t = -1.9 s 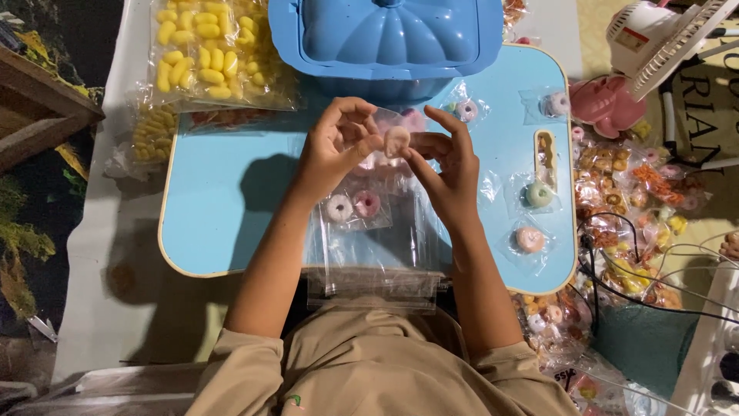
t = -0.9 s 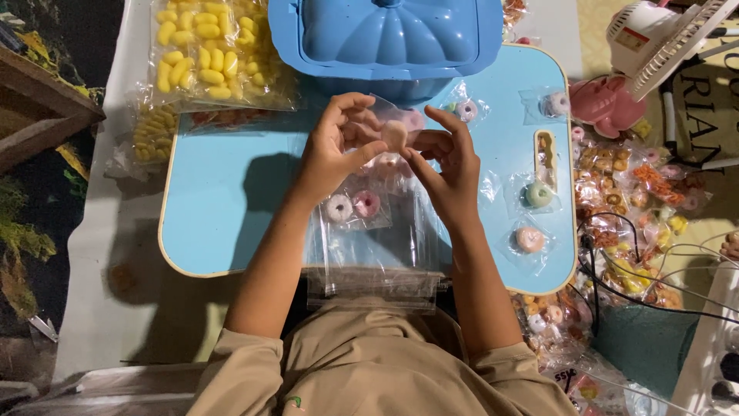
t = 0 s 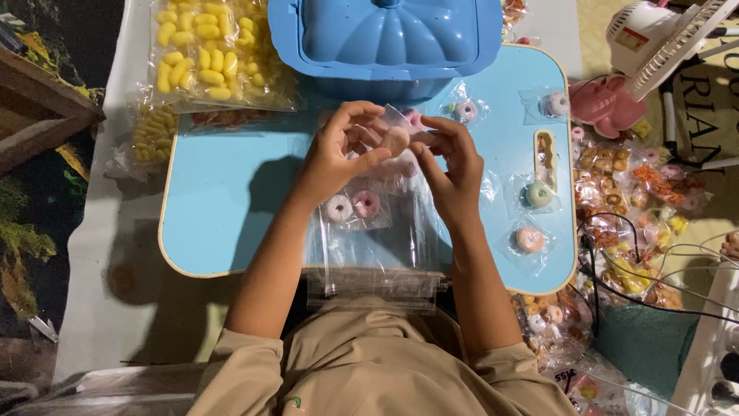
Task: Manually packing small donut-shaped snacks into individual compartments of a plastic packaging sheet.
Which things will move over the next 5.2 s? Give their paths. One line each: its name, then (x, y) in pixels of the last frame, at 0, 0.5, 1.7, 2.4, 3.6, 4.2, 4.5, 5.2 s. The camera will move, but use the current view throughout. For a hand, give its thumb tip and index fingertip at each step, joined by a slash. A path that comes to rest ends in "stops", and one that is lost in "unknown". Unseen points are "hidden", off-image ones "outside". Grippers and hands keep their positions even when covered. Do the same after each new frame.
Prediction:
wrapped peach donut snack: (396, 140) (398, 146) (397, 143) (406, 148) (396, 137) (399, 138) (451, 124) (388, 328)
left hand: (389, 153)/(379, 111) (393, 154)/(388, 123) (392, 153)/(385, 135) (392, 156)/(393, 140) (395, 152)/(391, 134) (398, 152)/(393, 134) (378, 161)/(372, 127) (363, 258)/(358, 242)
right hand: (413, 144)/(426, 118) (416, 139)/(418, 128) (409, 145)/(416, 129) (423, 141)/(426, 133) (417, 143)/(433, 119) (415, 143)/(430, 114) (449, 123)/(466, 108) (396, 314)/(397, 312)

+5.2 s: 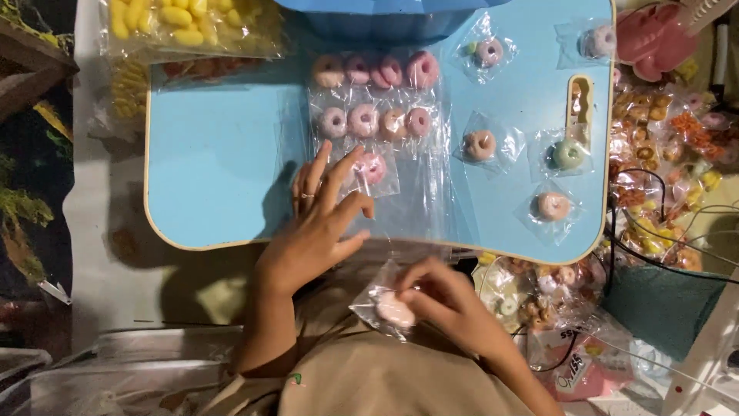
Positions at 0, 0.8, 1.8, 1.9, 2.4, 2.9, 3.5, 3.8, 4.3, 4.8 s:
wrapped peach donut snack: (394, 309) (405, 226) (398, 176) (398, 172) (397, 166) (397, 166) (394, 166) (402, 175) stops
wrapped pale green donut snack: (567, 154) (567, 154) (567, 154) (567, 154) (567, 154) (567, 154) (567, 154) (567, 154) (567, 154) (562, 133)
left hand: (367, 233)/(360, 217) (374, 237)/(366, 233) (372, 233)/(364, 232) (372, 235)/(364, 234) (379, 245)/(365, 236) (341, 192)/(338, 143) (342, 188)/(351, 154) (343, 190)/(351, 154) (341, 190)/(347, 150) (357, 194)/(364, 146)
right hand: (403, 295)/(404, 293) (380, 324)/(367, 270) (369, 241)/(378, 182) (369, 236)/(377, 176) (368, 235)/(374, 178) (386, 227)/(380, 174) (367, 227)/(384, 169) (369, 278)/(382, 204) (561, 172)/(587, 132) (553, 141)/(616, 93)

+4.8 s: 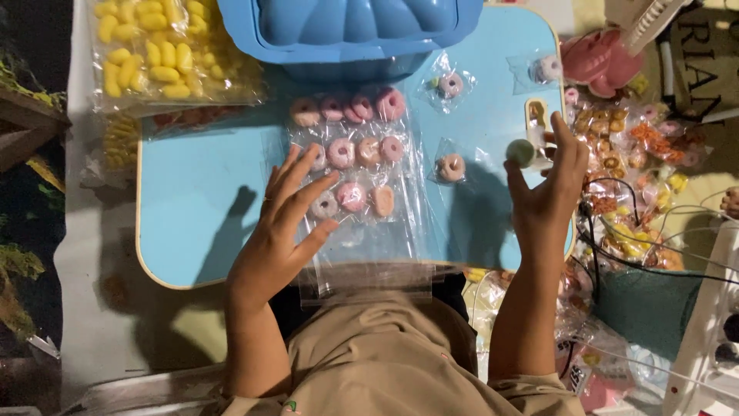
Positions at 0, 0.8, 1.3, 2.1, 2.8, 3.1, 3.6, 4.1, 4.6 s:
wrapped pale green donut snack: (521, 153) (385, 108) (375, 115) (378, 120) (384, 104) (374, 106) (378, 112) stops
left hand: (335, 221)/(337, 177) (369, 111)/(363, 98) (376, 120)/(371, 99) (366, 117)/(362, 93) (344, 126)/(372, 80) (361, 123)/(359, 93) (365, 121)/(360, 103) stops
right hand: (512, 160)/(555, 115) (398, 113)/(400, 78) (388, 111)/(400, 74) (403, 99)/(415, 77) (413, 103)/(415, 117) (429, 92)/(420, 84) (398, 102)/(399, 97) (405, 97)/(404, 98) (407, 99)/(406, 99)

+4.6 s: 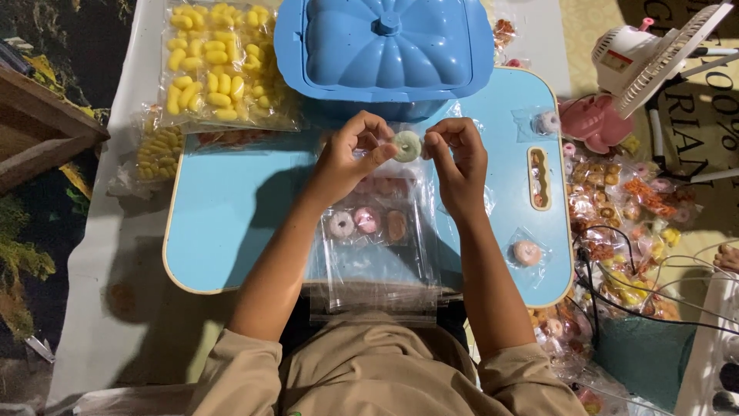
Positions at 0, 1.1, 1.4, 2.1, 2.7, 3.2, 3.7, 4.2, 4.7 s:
left hand: (396, 146)/(388, 136) (401, 156)/(398, 130) (397, 149)/(397, 110) (398, 149)/(396, 104) (387, 133)/(379, 98) (380, 130)/(371, 103) (394, 147)/(384, 105) (399, 152)/(395, 114) (398, 150)/(389, 109)
right hand: (431, 132)/(430, 132) (432, 131)/(428, 134) (427, 131)/(425, 130) (429, 131)/(427, 132) (431, 129)/(436, 117) (408, 145)/(416, 131) (426, 135)/(433, 121) (417, 142)/(435, 111) (417, 144)/(436, 107)

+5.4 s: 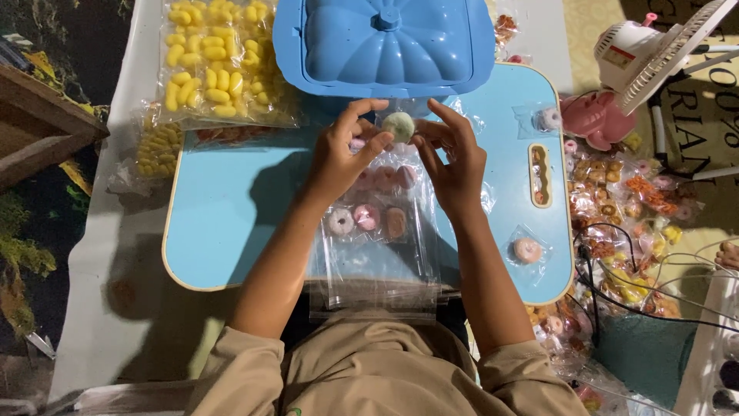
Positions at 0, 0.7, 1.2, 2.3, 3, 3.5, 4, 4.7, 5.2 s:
wrapped pale green donut snack: (398, 127) (396, 117) (439, 112) (390, 293) (409, 233) (411, 234) (413, 233) (416, 216) (422, 210)
left hand: (391, 137)/(386, 104) (397, 142)/(380, 123) (397, 155)/(392, 148) (397, 260)/(397, 257) (402, 260)/(397, 259) (400, 260)/(396, 260) (399, 259)/(394, 257) (401, 266)/(415, 233) (402, 272)/(415, 228)
right hand: (420, 136)/(438, 100) (389, 153)/(396, 123) (439, 125)/(457, 106) (408, 324)/(393, 312) (373, 316)/(402, 257) (369, 304)/(394, 249) (372, 316)/(393, 263) (370, 306)/(391, 250) (374, 286)/(400, 237)

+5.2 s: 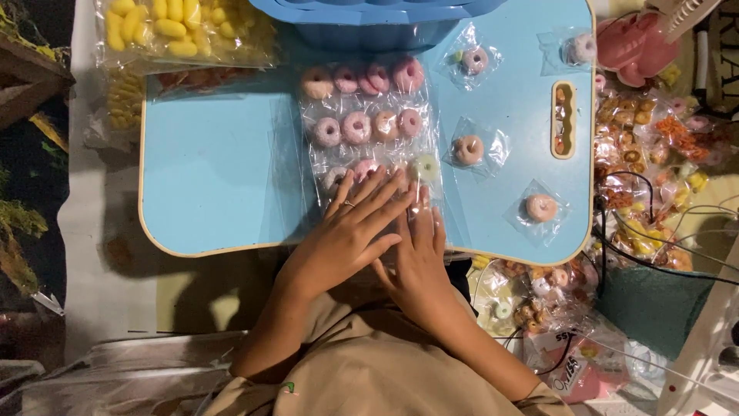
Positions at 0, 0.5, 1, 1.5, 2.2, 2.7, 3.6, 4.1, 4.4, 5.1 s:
left hand: (401, 239)/(415, 191) (395, 235)/(414, 196) (407, 247)/(413, 191) (408, 231)/(415, 184) (390, 216)/(406, 175) (373, 201)/(389, 167) (338, 185)/(354, 157) (382, 190)/(377, 132) (381, 198)/(383, 142) (368, 163)/(370, 119)
right hand: (371, 252)/(398, 199) (375, 248)/(405, 195) (378, 251)/(400, 194) (371, 256)/(396, 205) (370, 277)/(379, 220) (345, 269)/(347, 214) (346, 255)/(326, 213) (406, 208)/(401, 160) (380, 203)/(388, 149) (381, 164)/(391, 120)

